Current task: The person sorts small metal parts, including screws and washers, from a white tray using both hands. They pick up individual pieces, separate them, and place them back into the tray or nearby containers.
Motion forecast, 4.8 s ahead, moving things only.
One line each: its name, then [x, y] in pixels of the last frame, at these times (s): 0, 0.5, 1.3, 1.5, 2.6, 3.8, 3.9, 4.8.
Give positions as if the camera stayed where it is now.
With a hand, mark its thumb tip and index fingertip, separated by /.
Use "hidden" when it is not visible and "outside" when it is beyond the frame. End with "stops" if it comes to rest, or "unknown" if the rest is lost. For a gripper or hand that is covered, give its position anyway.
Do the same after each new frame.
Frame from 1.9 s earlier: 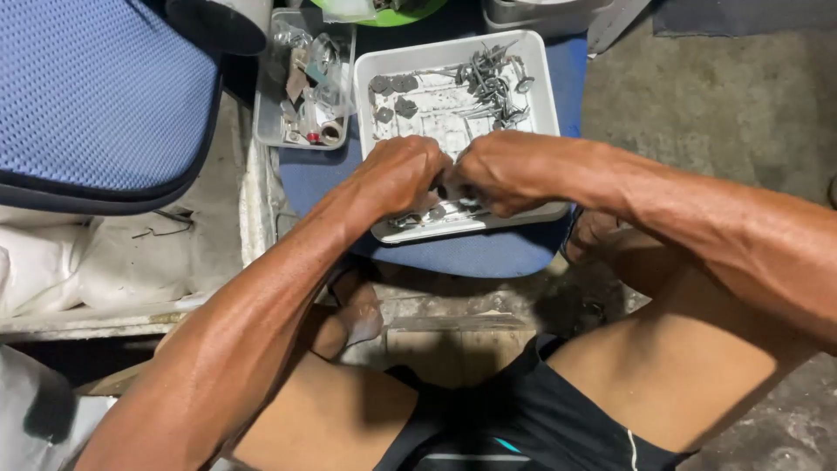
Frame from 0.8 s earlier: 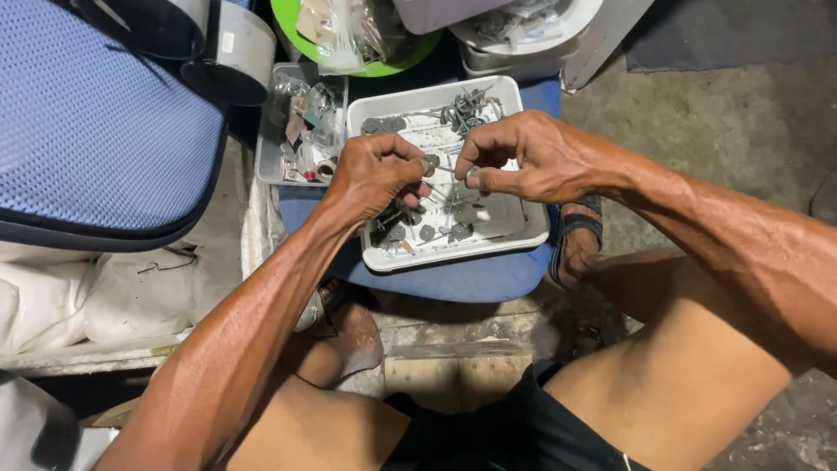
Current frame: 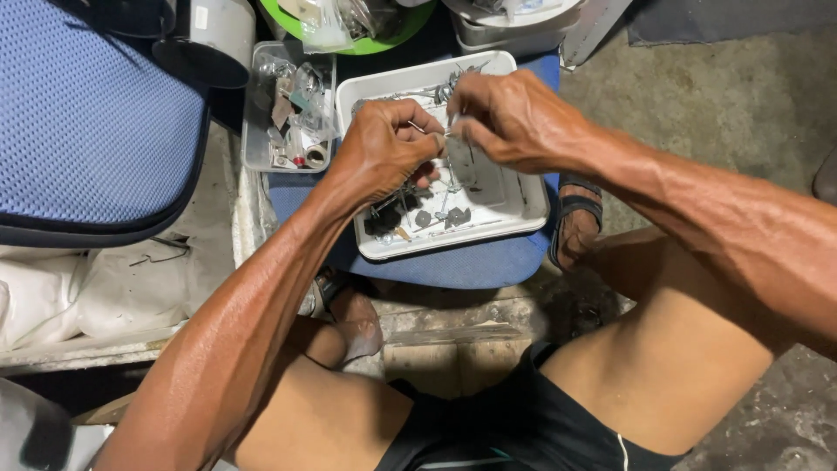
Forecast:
left hand: [441, 139]/[441, 142] [408, 216]/[400, 206] [400, 153]/[408, 156] [402, 155]/[409, 155] [433, 145]/[430, 149] [371, 148]/[374, 156] [375, 150]/[378, 151] [381, 137]/[388, 141]
right hand: [461, 120]/[462, 121] [441, 229]/[454, 230] [448, 165]/[450, 170] [447, 166]/[449, 173] [448, 145]/[455, 146] [480, 113]/[471, 123] [473, 111]/[461, 100] [437, 150]/[444, 157]

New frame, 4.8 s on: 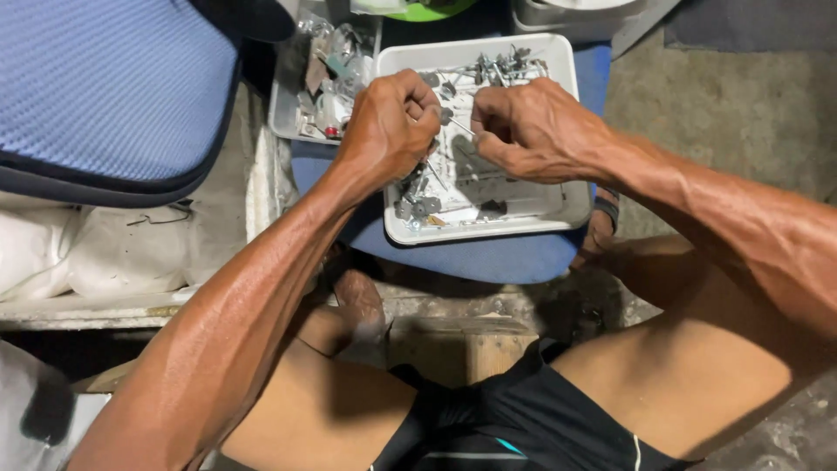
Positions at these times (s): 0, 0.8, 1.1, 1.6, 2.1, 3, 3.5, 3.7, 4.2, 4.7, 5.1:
silver roofing nail: [463, 127] [476, 99] [465, 121] hidden hidden hidden hidden hidden hidden hidden hidden
dark gray washer: hidden hidden hidden hidden hidden [470, 116] [486, 116] hidden hidden hidden hidden
left hand: [425, 113]/[433, 118] [463, 98]/[470, 107] [455, 114]/[459, 124] [450, 150]/[446, 175] [446, 118]/[456, 117] [463, 118]/[463, 118] [480, 116]/[483, 115] [482, 100]/[484, 104] [423, 77]/[443, 86] [411, 74]/[417, 88] [449, 93]/[449, 93]
right hand: [487, 133]/[491, 141] [475, 108]/[482, 86] [473, 117]/[489, 115] [493, 86]/[496, 81] [494, 122]/[483, 111] [524, 123]/[520, 124] [520, 130]/[522, 134] [492, 123]/[505, 117] [517, 113]/[528, 119] [533, 94]/[509, 75] [543, 75]/[515, 47]

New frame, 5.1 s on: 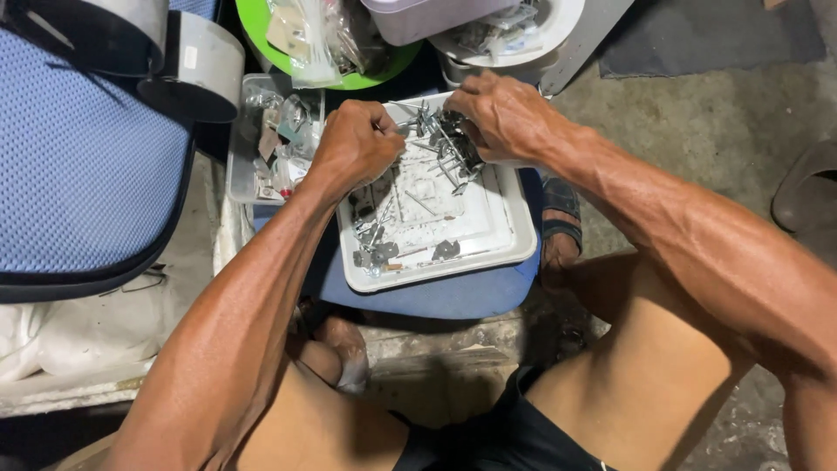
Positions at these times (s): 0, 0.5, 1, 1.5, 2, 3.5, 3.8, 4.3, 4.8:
left hand: [392, 147]/[390, 148] [396, 152]/[394, 157] [399, 147]/[414, 134] [383, 162]/[384, 173] [402, 196]/[398, 194] [402, 141]/[405, 131] [354, 181]/[379, 188] [359, 150]/[384, 160] [386, 209]/[390, 207]
right hand: [477, 123]/[449, 101] [477, 157]/[462, 147] [487, 158]/[486, 166] [462, 149]/[433, 140] [468, 201]/[446, 166] [464, 163]/[462, 165] [419, 235]/[431, 228] [384, 221]/[393, 230] [469, 165]/[460, 149]

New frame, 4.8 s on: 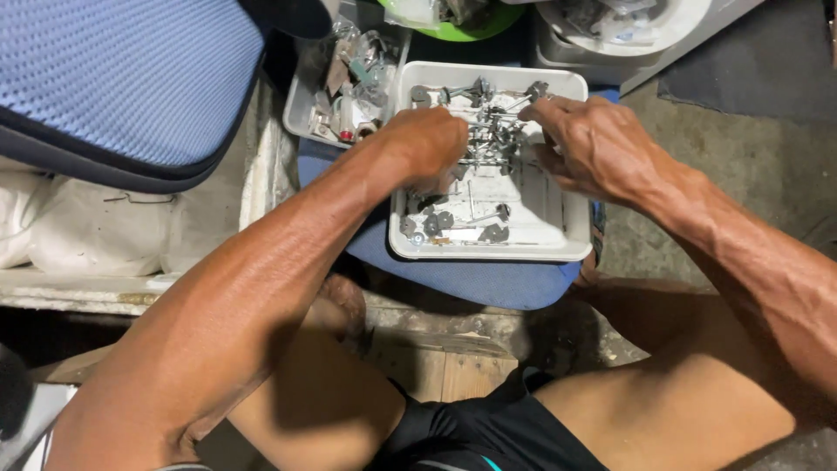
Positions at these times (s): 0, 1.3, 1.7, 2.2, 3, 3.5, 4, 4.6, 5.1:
silver roofing nail: hidden [571, 107] [571, 106] [578, 121] [549, 161] [539, 158] [555, 139] [550, 143] [550, 132]
left hand: [435, 180]/[440, 179] [464, 170]/[460, 167] [405, 115]/[434, 136] [452, 187]/[452, 179] [503, 158]/[507, 149] [513, 150]/[512, 141] [526, 132]/[525, 124] [524, 123]/[528, 125] [549, 130]/[550, 125]
right hand: [543, 154]/[538, 135] [582, 118]/[581, 108] [582, 118]/[583, 105] [590, 137]/[591, 116] [555, 170]/[553, 156] [547, 169]/[544, 154] [562, 154]/[563, 138] [548, 155]/[541, 103] [557, 136]/[565, 121]

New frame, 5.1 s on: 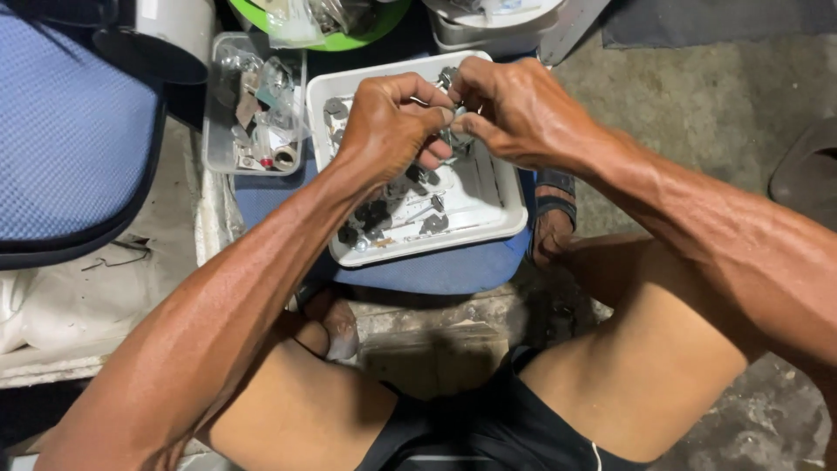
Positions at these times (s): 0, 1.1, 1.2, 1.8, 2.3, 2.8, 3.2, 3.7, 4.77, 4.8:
left hand: [449, 115]/[449, 110] [378, 156]/[374, 164] [373, 136]/[371, 146] [380, 140]/[383, 146] [403, 170]/[396, 170] [385, 187]/[384, 187] [378, 146]/[407, 124] [388, 167]/[390, 157] [341, 131]/[346, 152] [344, 134]/[349, 154]
right hand: [465, 117]/[467, 102] [454, 155]/[443, 149] [460, 150]/[447, 145] [440, 150]/[440, 137] [455, 137]/[458, 130] [460, 152]/[454, 135] [439, 223]/[418, 205] [467, 106]/[480, 107] [447, 75]/[451, 85] [438, 64]/[448, 85]

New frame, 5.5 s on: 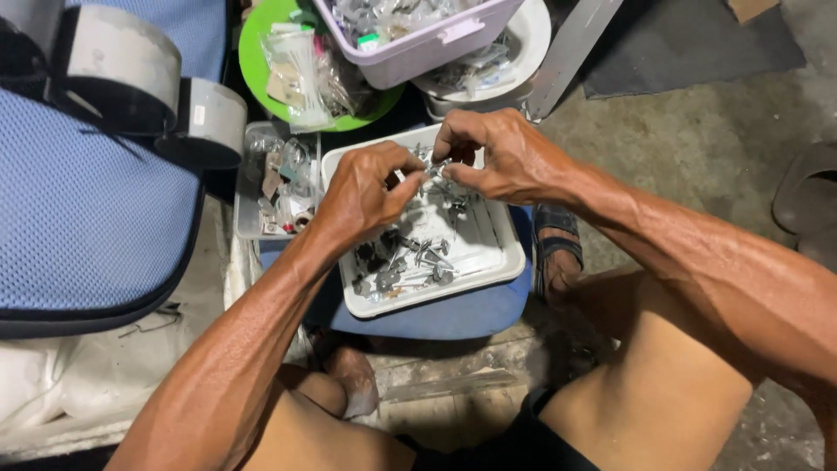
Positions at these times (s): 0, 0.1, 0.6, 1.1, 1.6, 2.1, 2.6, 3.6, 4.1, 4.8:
left hand: [416, 178]/[424, 176] [419, 176]/[426, 176] [427, 186]/[429, 188] [441, 178]/[438, 169] [407, 198]/[400, 183] [438, 207]/[432, 207] [429, 217]/[424, 216] [441, 193]/[435, 190] [401, 182]/[403, 162] [398, 179]/[391, 192]
right hand: [448, 171]/[448, 153] [447, 167]/[446, 151] [444, 185]/[443, 177] [452, 178]/[453, 169] [460, 202]/[446, 186] [474, 197]/[472, 187] [471, 202]/[460, 191] [451, 177]/[455, 176] [477, 199]/[472, 193] [484, 199]/[479, 185]

